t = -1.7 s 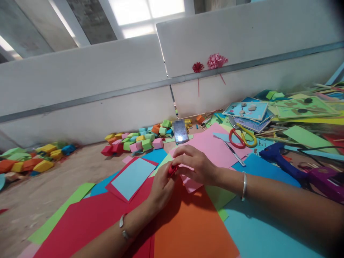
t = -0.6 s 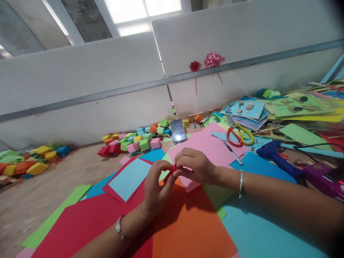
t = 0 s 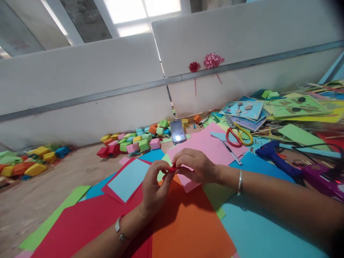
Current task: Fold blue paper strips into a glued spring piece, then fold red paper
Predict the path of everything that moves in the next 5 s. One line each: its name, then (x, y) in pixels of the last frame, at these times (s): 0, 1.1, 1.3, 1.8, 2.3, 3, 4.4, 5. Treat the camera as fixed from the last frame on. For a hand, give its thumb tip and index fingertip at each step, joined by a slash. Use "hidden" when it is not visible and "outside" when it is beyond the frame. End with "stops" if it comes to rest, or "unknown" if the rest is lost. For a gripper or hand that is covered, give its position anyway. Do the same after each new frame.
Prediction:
small folded red paper: (173, 170) (174, 171) (173, 171) (173, 169) (175, 164) (173, 171) (174, 178) (178, 179)
left hand: (172, 169)/(171, 171) (171, 170)/(171, 174) (169, 170)/(170, 174) (171, 170)/(173, 170) (172, 172)/(175, 177) (170, 169)/(170, 167) (170, 168)/(169, 172) (176, 172)/(177, 177)

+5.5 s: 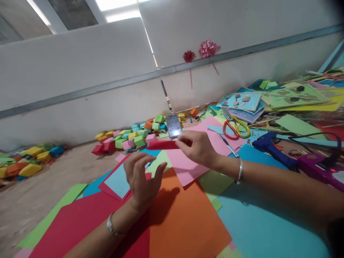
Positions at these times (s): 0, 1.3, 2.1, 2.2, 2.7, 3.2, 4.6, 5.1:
small folded red paper: (163, 145) (168, 159) (177, 161) (177, 162) (177, 166) (176, 168) (169, 162) (169, 158)
left hand: (166, 161)/(160, 160) (169, 163)/(175, 157) (171, 169)/(181, 158) (172, 169)/(180, 158) (175, 169)/(182, 165) (173, 168)/(182, 171) (165, 163)/(170, 161) (166, 162)/(170, 160)
right hand: (178, 143)/(180, 149) (172, 150)/(176, 155) (181, 151)/(181, 158) (180, 150)/(181, 157) (181, 158)/(177, 163) (181, 162)/(176, 167) (167, 172)/(169, 158) (167, 163)/(171, 159)

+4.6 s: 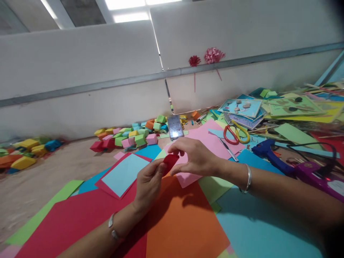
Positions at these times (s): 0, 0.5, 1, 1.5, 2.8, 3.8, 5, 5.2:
small folded red paper: (170, 162) (171, 159) (170, 163) (175, 170) (185, 166) (179, 171) stops
slim metal craft tool: (229, 150) (229, 150) (229, 150) (229, 150) (229, 150) (190, 178) (199, 151) (198, 152)
left hand: (166, 163)/(171, 161) (168, 162)/(171, 161) (168, 162)/(171, 162) (174, 165)/(177, 166) (176, 175)/(181, 180) (184, 179)/(186, 172) (186, 181)/(186, 166) (185, 180)/(187, 166)
right hand: (168, 173)/(171, 159) (168, 163)/(172, 159) (170, 159)/(170, 159) (172, 156)/(176, 161) (187, 156)/(188, 156) (204, 176)/(203, 180) (199, 156)/(201, 163) (198, 157)/(200, 164)

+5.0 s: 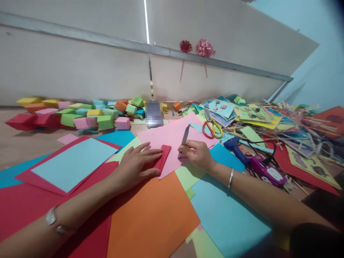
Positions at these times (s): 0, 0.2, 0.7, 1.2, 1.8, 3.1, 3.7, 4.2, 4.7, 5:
small folded red paper: (162, 158) (162, 158) (162, 158) (162, 158) (162, 158) (162, 158) (162, 158) (162, 158) (167, 163) (166, 165)
slim metal craft tool: (184, 139) (184, 140) (172, 164) (156, 164) (166, 152) (164, 167) (174, 146) (173, 156) (203, 146) (216, 142)
left hand: (162, 170)/(163, 156) (162, 170)/(164, 156) (162, 170)/(163, 148) (161, 171)/(161, 142) (163, 172)/(161, 142) (149, 168)/(162, 159) (152, 166)/(167, 159) (162, 175)/(166, 160) (158, 173)/(168, 163) (155, 172)/(171, 160)
right hand: (180, 146)/(181, 152) (179, 147)/(180, 154) (181, 164)/(181, 168) (163, 169)/(159, 171) (169, 155)/(164, 154) (171, 164)/(169, 171) (178, 145)/(173, 151) (172, 157)/(172, 162) (191, 139)/(187, 143) (172, 158)/(169, 157)

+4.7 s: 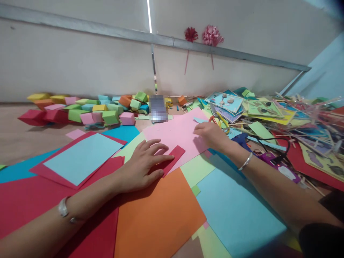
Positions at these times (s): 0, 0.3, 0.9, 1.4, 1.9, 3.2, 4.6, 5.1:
small folded red paper: (172, 160) (171, 162) (172, 150) (166, 151) (163, 136) (160, 146) (165, 152) (160, 155)
slim metal craft tool: (208, 143) (222, 138) stops
left hand: (163, 168)/(173, 158) (160, 168)/(175, 156) (157, 148)/(161, 151) (154, 146)/(157, 150) (154, 143)/(158, 139) (158, 150)/(158, 135) (156, 169)/(160, 165) (152, 172)/(159, 176)
right hand: (196, 134)/(192, 138) (177, 154)/(174, 152) (179, 146)/(175, 149) (176, 150)/(175, 151) (170, 132)/(169, 130) (171, 142)/(162, 123) (174, 156)/(172, 159) (174, 167)/(176, 171)

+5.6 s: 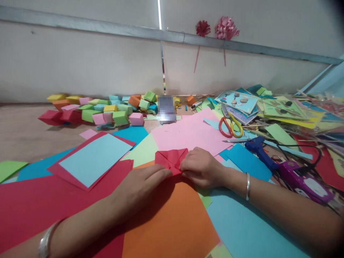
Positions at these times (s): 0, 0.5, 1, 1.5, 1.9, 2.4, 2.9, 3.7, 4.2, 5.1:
right hand: (182, 173)/(183, 176) (180, 163)/(184, 169) (180, 162)/(183, 167) (179, 161)/(183, 165) (179, 160)/(181, 163) (179, 161)/(181, 163) (179, 161)/(177, 143) (177, 161)/(178, 154) (179, 156)/(182, 155) (180, 156)/(180, 154)

